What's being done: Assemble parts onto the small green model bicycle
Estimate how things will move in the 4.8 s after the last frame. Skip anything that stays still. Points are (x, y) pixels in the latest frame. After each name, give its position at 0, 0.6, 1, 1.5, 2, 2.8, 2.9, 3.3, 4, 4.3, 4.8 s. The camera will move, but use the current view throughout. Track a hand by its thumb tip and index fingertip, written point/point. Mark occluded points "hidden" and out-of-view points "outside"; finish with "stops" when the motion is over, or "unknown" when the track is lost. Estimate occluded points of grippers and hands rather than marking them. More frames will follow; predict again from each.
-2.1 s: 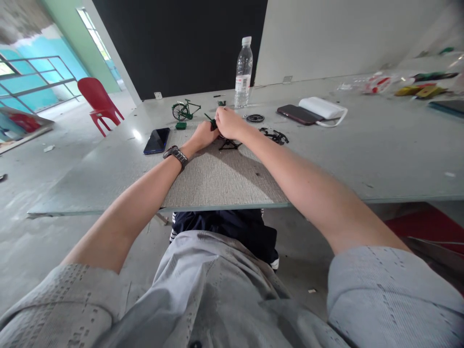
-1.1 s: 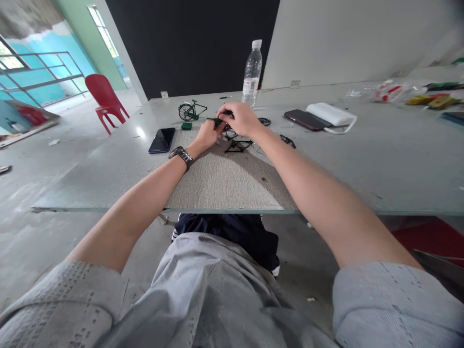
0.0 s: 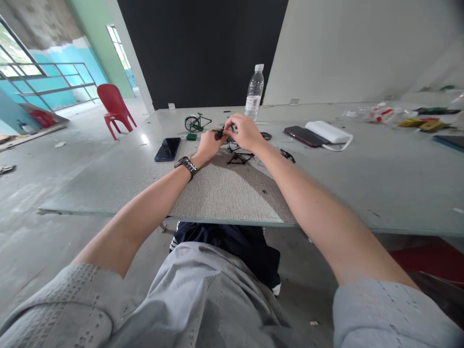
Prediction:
left hand: (226, 134)/(222, 143) (230, 142)/(225, 143) (229, 142)/(226, 142) (229, 141)/(225, 143) (228, 137)/(222, 140) (228, 137)/(224, 139) (228, 137)/(225, 139) (228, 137)/(225, 139) (226, 135)/(225, 136) (224, 131)/(223, 133) (225, 127)/(227, 133)
right hand: (222, 129)/(225, 132) (225, 136)/(226, 136) (226, 136)/(224, 137) (228, 131)/(229, 129) (231, 132)/(233, 129) (225, 129)/(226, 130) (226, 129)/(226, 129) (226, 130)/(227, 129) (230, 125)/(232, 125) (230, 129)/(230, 128) (229, 130)/(228, 131)

